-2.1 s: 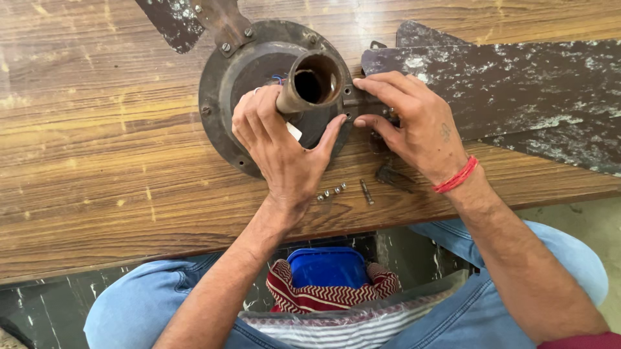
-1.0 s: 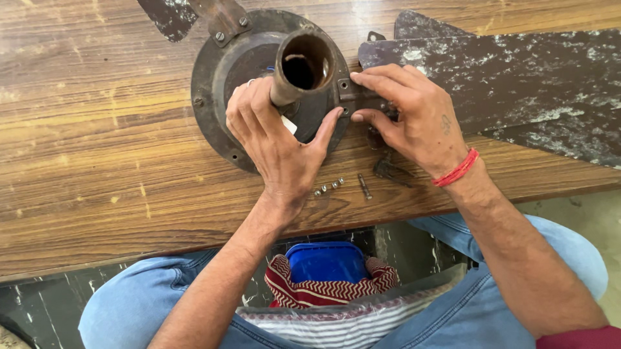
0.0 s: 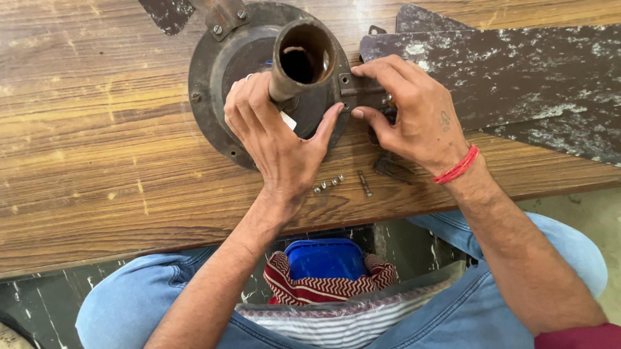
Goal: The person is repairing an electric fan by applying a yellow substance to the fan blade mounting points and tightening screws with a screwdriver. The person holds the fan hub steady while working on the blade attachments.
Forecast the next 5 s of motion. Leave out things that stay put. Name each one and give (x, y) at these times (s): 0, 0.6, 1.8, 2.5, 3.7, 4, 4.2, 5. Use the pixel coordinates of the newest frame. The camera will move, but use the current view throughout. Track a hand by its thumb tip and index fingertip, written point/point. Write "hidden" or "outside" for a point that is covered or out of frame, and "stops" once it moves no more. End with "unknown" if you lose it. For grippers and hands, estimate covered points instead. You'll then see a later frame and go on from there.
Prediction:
small silver screw: (341, 177) (341, 177) (341, 177) (341, 177) (338, 143) (340, 72) (339, 66) (336, 78)
right hand: (357, 114)/(359, 72) (356, 114)/(357, 71) (352, 110)/(355, 67) (351, 119)/(356, 107) (356, 155)/(348, 145) (356, 85)/(346, 71) (361, 81)/(346, 65) (348, 84)/(345, 76)

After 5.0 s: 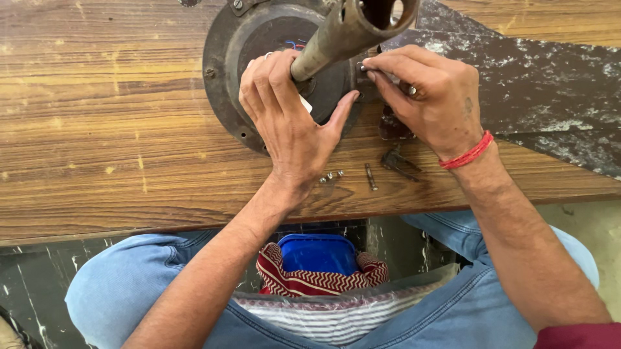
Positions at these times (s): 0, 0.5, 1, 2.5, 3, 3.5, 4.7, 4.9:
right hand: (373, 74)/(372, 65) (369, 76)/(369, 65) (365, 76)/(374, 65) (367, 74)/(371, 62) (375, 72)/(371, 62) (369, 75)/(372, 55) (439, 28)/(444, 13) (432, 34)/(449, 11)

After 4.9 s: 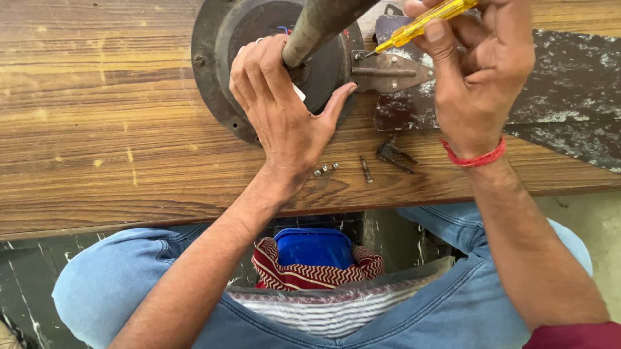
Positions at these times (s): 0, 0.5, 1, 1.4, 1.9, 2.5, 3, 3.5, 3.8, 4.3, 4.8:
yellow screwdriver: (423, 24) (407, 33) (403, 35) (400, 31) (395, 35) (392, 37) stops
right hand: (430, 22)/outside (411, 34)/(435, 16) (407, 36)/(430, 17) (419, 28)/outside (413, 39)/(434, 24) (411, 39)/(432, 25) (412, 38)/(432, 31) (411, 42)/(430, 32) (413, 37)/(430, 33) (414, 34)/(430, 30) (422, 38)/(431, 36)

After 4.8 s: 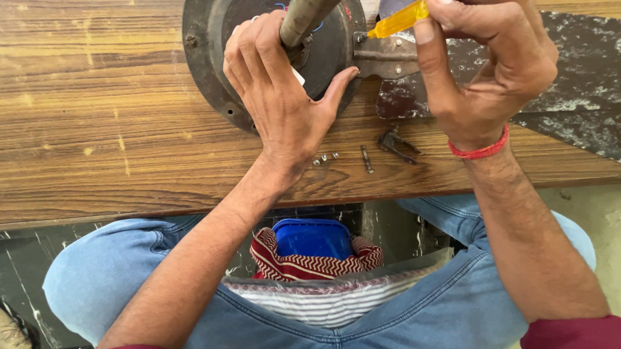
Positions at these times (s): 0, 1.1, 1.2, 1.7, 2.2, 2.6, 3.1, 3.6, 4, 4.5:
right hand: (432, 22)/(442, 20) (428, 21)/(440, 17) (423, 25)/(439, 16) (422, 25)/(441, 17) (424, 23)/(440, 20) (428, 27)/(437, 22) (428, 26)/(435, 23) (429, 26)/(435, 24) (416, 28)/(435, 24) (421, 31)/(436, 25)

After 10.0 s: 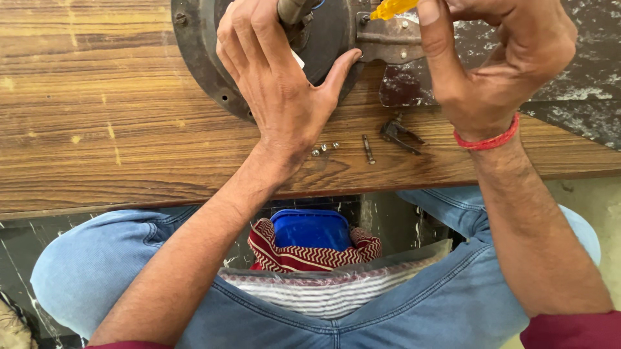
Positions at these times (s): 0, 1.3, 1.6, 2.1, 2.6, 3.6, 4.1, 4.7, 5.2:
right hand: (436, 9)/(450, 15) (427, 15)/(446, 15) (440, 8)/(447, 12) (426, 13)/(446, 17) (432, 11)/(448, 10) (428, 6)/(446, 1) (424, 15)/(439, 11) (429, 13)/(441, 7) (428, 10)/(442, 5)

